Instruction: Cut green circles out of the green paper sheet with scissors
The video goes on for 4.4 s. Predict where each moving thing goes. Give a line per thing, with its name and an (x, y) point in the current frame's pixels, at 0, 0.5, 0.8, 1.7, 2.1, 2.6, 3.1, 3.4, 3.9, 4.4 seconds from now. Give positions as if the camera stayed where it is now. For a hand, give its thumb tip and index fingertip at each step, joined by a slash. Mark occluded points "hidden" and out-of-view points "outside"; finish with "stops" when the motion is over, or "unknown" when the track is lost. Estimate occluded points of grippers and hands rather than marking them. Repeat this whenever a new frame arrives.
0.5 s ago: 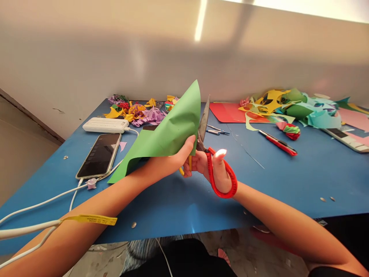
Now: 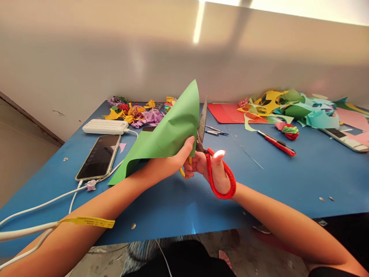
scissors with red and yellow handles: (202, 149) (201, 148) (201, 147) (196, 151) (198, 148) (195, 150) (196, 150) stops
green paper sheet: hidden (171, 134) (171, 133) (163, 129) (174, 124) (172, 125) (171, 130) (171, 130) (171, 129) (176, 127)
right hand: (223, 148)/(188, 170) (222, 148)/(190, 166) (223, 147)/(189, 165) (210, 153)/(186, 167) (216, 149)/(180, 165) (214, 151)/(178, 165) (219, 150)/(179, 167) (217, 149)/(184, 169) (217, 150)/(185, 169) (222, 149)/(186, 167)

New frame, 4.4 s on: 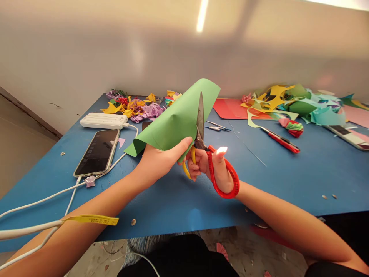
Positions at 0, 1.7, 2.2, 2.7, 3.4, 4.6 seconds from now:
scissors with red and yellow handles: (202, 146) (201, 150) (202, 149) (202, 148) (203, 148) (195, 153)
green paper sheet: (179, 122) (187, 113) (186, 116) (186, 116) (188, 117) (182, 124)
left hand: (193, 137)/(185, 151) (184, 132)/(180, 118) (186, 133)/(184, 140) (187, 135)/(186, 137) (190, 136)/(186, 134) (187, 138)/(181, 158)
right hand: (228, 145)/(188, 164) (222, 165)/(182, 165) unknown

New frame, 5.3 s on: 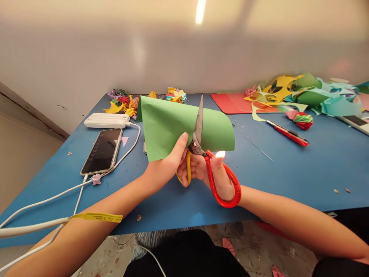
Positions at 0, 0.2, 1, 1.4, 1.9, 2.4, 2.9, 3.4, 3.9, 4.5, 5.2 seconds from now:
green paper sheet: (183, 126) (184, 125) (182, 126) (181, 125) (183, 124) (184, 121) (183, 120) (182, 119) (178, 118) (183, 120) (186, 124)
left hand: (189, 133)/(183, 160) (190, 133)/(183, 163) (191, 135)/(186, 166) (192, 135)/(186, 166) (192, 137)/(183, 167) (190, 135)/(181, 163) (190, 134)/(180, 161) (188, 134)/(176, 160) (181, 124)/(180, 135) (188, 131)/(184, 145) (193, 135)/(188, 158)
right hand: (222, 151)/(180, 164) (220, 153)/(183, 166) (223, 150)/(184, 168) (223, 149)/(188, 171) (221, 149)/(187, 168) (223, 146)/(192, 165) (220, 146)/(192, 165) (215, 146)/(194, 164) (217, 158)/(188, 171) (227, 166)/(182, 173) (232, 161)/(177, 165)

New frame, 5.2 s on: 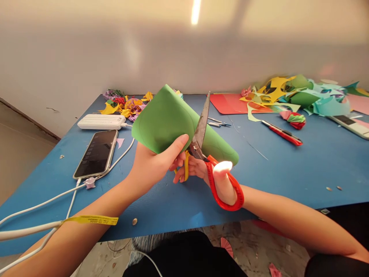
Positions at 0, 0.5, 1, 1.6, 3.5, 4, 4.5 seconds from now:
left hand: (189, 136)/(184, 159) (190, 137)/(186, 160) (191, 136)/(186, 159) (190, 138)/(187, 159) (190, 142)/(185, 156) (189, 144)/(183, 157) (183, 137)/(173, 156)
right hand: (228, 162)/(174, 167) (228, 156)/(181, 169) (227, 153)/(180, 168) (224, 151)/(185, 170) unknown

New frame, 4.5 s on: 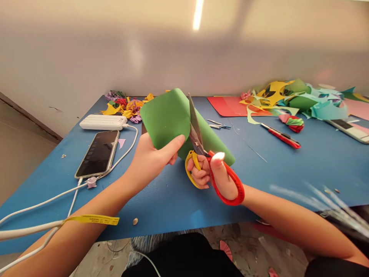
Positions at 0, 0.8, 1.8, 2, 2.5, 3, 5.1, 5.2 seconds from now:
scissors with red and yellow handles: hidden (198, 150) (198, 152) (198, 150) (198, 149) (198, 149) (201, 157) (200, 157)
green paper sheet: (182, 123) (184, 122) (183, 123) (186, 126) (189, 125) (189, 126) hidden (191, 132)
left hand: (184, 138)/(174, 157) (176, 137)/(168, 154) (184, 146)/(177, 169) (182, 143)/(172, 165) (183, 143)/(173, 165) (184, 144)/(177, 167) unknown

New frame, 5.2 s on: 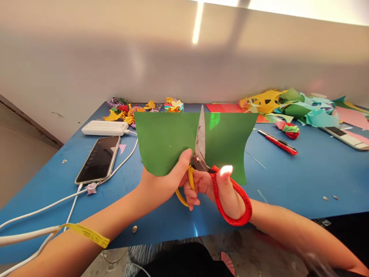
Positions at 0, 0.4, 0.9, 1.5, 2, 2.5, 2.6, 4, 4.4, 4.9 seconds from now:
green paper sheet: (192, 139) (192, 139) (194, 140) (202, 140) (211, 147) (212, 154) stops
rounded green paper cutout: hidden hidden hidden hidden (158, 130) (167, 124) (168, 126) (173, 130) stops
left hand: (193, 151)/(182, 183) (189, 152)/(179, 183) (191, 149)/(181, 179) (187, 149)/(177, 176) (183, 139)/(182, 154) (179, 145)/(173, 160) (179, 147)/(174, 161) (190, 148)/(182, 171) (189, 149)/(179, 173) (191, 148)/(178, 173)
right hand: (231, 160)/(187, 190) (229, 163)/(189, 190) (221, 162)/(190, 185) (221, 167)/(193, 183) (217, 167)/(194, 184) unknown

